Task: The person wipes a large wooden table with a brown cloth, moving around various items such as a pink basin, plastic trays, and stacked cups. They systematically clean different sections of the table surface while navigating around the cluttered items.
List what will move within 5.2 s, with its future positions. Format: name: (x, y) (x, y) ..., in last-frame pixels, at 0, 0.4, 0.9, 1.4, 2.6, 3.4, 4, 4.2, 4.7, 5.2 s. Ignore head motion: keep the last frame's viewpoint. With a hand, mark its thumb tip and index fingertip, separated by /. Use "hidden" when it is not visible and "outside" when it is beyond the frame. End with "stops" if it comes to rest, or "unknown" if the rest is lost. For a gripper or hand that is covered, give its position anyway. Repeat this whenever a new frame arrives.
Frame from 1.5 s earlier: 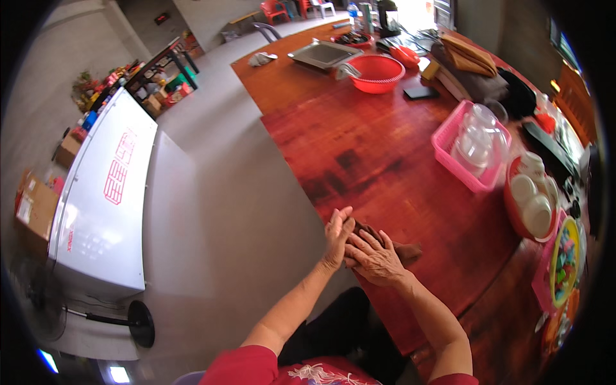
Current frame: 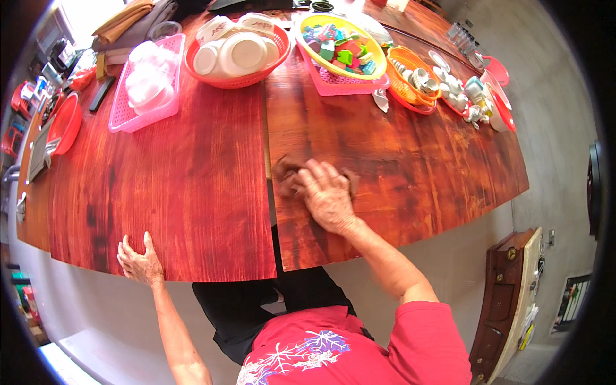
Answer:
brown cloth: (310, 180) (394, 149) (282, 138) (375, 211) (357, 216) (367, 136) (285, 95) (296, 121) (336, 212) (439, 204)
right hand: (306, 194)/(304, 171) (383, 143)/(394, 134) (265, 142)/(267, 120) (357, 220)/(370, 195) (332, 227)/(338, 200) (342, 119)/(355, 107) (268, 101)/(272, 84) (266, 123)/(266, 104) (315, 231)/(310, 207) (427, 196)/(439, 186)

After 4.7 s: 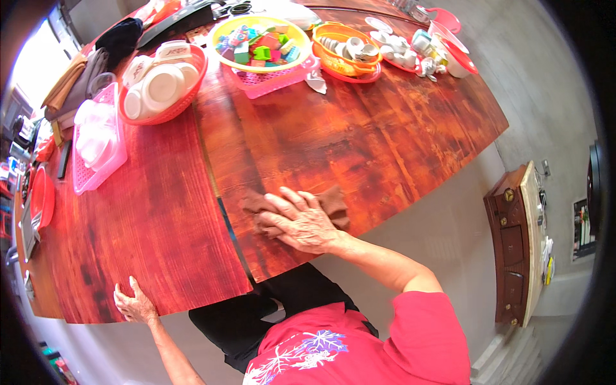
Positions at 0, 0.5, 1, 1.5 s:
brown cloth: (294, 211) (409, 170) (301, 173) (184, 169)
right hand: (279, 235)/(266, 214) (394, 166)/(405, 151) (278, 176)/(269, 160) (170, 185)/(159, 166)

